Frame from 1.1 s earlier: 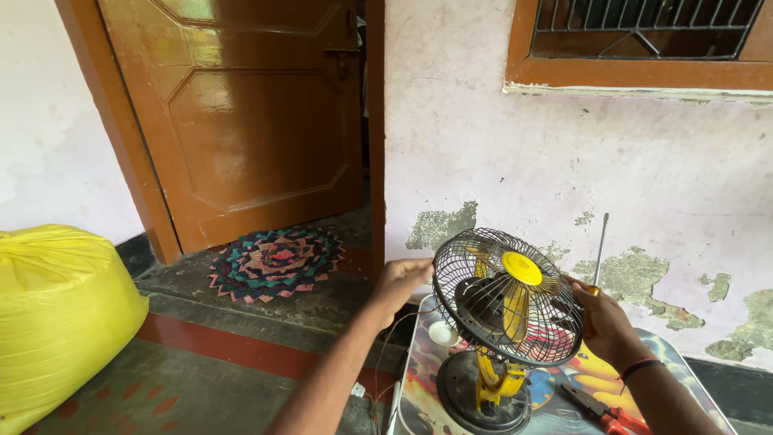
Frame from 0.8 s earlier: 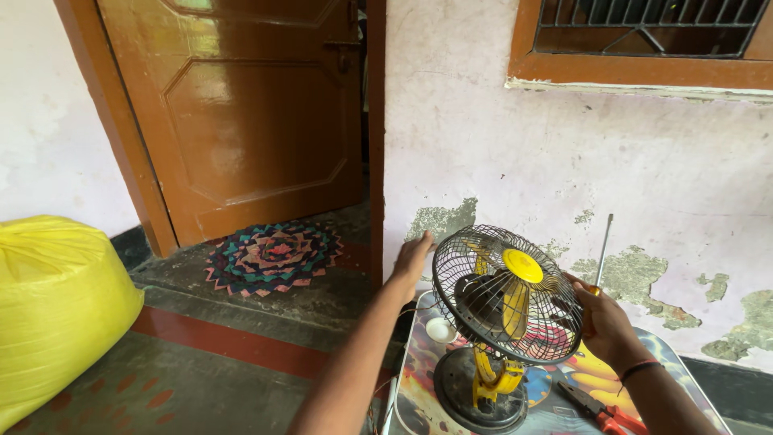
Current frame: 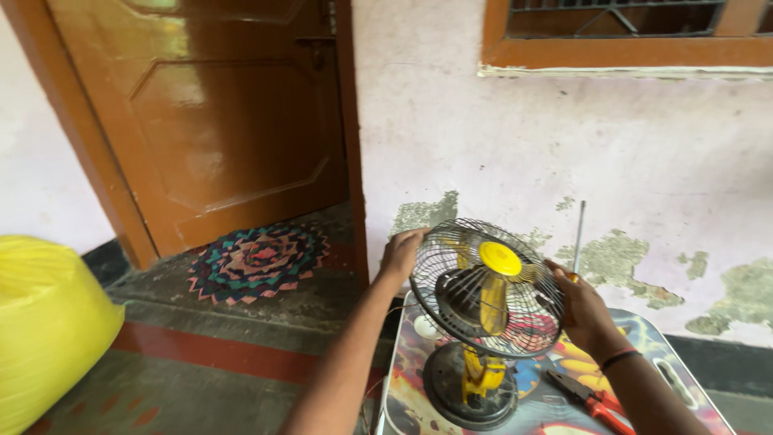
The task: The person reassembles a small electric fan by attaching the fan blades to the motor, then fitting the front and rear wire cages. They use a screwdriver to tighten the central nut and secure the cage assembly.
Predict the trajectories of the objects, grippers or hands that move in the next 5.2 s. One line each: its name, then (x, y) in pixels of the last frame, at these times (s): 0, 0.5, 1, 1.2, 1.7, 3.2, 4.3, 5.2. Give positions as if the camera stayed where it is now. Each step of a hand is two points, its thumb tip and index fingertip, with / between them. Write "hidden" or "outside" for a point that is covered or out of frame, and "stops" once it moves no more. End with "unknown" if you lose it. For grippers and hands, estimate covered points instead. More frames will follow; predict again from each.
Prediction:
small black and yellow table fan: (481, 312) (503, 319) (520, 310) (484, 315) (469, 313) (468, 316) (474, 308) (463, 303)
yellow-handled screwdriver: (576, 263) (631, 303) (640, 368) (627, 384) (626, 379) (631, 375) (599, 365) (600, 365)
left hand: (421, 232)/(429, 229) (444, 231)/(430, 229) (584, 255)/(586, 233) (572, 276)/(566, 271) (551, 278)/(535, 274) (544, 306)/(549, 299) (556, 318)/(554, 301) (554, 314)/(547, 298)
right hand: (561, 276)/(546, 266) (609, 313)/(595, 306) (634, 397)/(646, 370) (627, 425)/(637, 394) (636, 423)/(636, 389) (629, 409)/(649, 381) (628, 386)/(609, 372) (611, 403)/(622, 373)

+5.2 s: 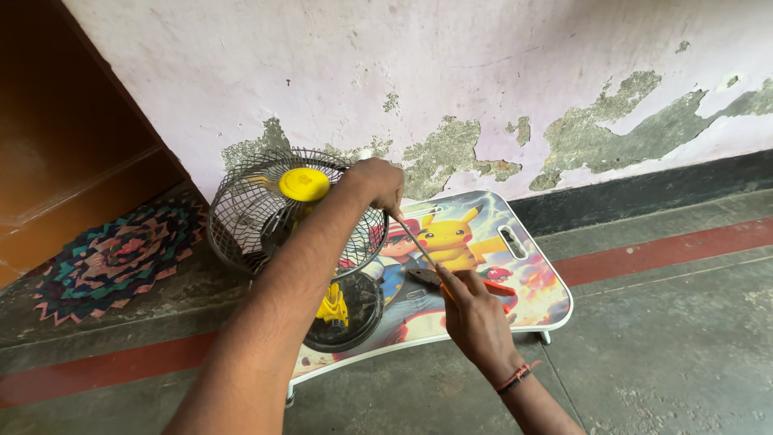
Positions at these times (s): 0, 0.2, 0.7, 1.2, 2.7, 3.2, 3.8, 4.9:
yellow-handled screwdriver: (429, 260) (428, 262) (426, 260) (433, 258) (423, 257) (418, 255) (421, 248) (411, 255)
left hand: (396, 224)/(390, 210) (397, 225)/(391, 209) (393, 227)/(381, 210) (394, 227)/(385, 210) (372, 178)/(370, 177) (373, 181)/(371, 180) (378, 192)/(375, 186) (371, 187)/(370, 183)
right hand: (442, 291)/(448, 260) (450, 276)/(441, 272) (446, 287)/(448, 265) (451, 279)/(454, 259) (445, 269)/(433, 257) (440, 274)/(429, 266) (447, 270)/(448, 258) (426, 284)/(426, 268)

